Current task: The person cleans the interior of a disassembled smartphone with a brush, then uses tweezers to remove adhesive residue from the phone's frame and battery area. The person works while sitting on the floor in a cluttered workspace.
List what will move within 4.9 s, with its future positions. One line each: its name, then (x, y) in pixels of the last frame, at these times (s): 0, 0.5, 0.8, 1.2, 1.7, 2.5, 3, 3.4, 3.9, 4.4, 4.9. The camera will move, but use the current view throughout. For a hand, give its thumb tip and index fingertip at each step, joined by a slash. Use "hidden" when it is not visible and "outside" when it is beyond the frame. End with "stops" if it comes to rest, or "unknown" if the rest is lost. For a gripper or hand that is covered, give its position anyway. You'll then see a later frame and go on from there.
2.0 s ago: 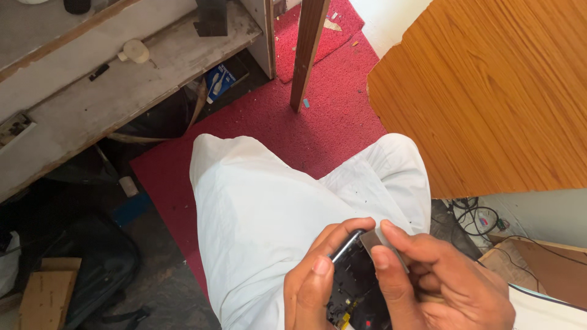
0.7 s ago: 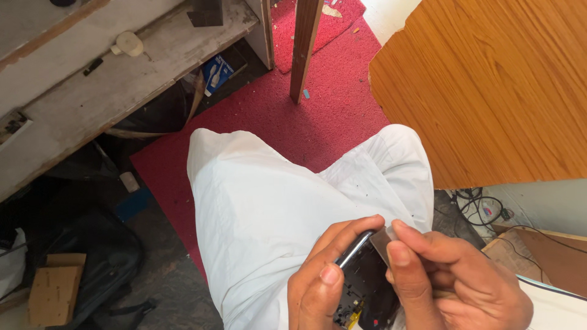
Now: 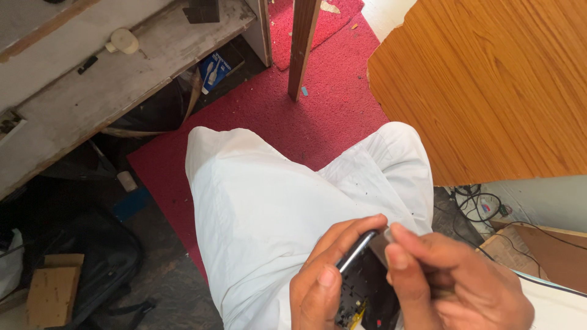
black smartphone with back cover removed: (369, 295) (367, 299) (367, 301) (369, 301) (379, 301) (367, 295) (362, 288) (362, 289) (365, 294) (362, 290) (353, 274)
thin metal pry blade: (382, 246) (383, 246) (383, 246) (384, 247) (416, 248) (401, 254) (386, 236) (383, 238) (378, 244) (378, 242) (364, 234)
left hand: (331, 263)/(375, 227) (306, 264)/(379, 230) (302, 265)/(382, 233) (297, 265)/(380, 233) (294, 245)/(386, 224) (295, 240)/(379, 216) (301, 254)/(379, 215) (311, 254)/(381, 215) (316, 266)/(383, 217) (308, 267)/(385, 213) (307, 250)/(373, 200)
right hand: (395, 246)/(404, 232) (395, 248)/(407, 234) (398, 249)/(409, 235) (407, 244)/(415, 233) (416, 261)/(434, 216) (417, 267)/(435, 233) (406, 237)/(418, 232) (398, 232)/(410, 229) (388, 237)/(401, 242) (393, 236)/(405, 240) (378, 228)/(387, 226)

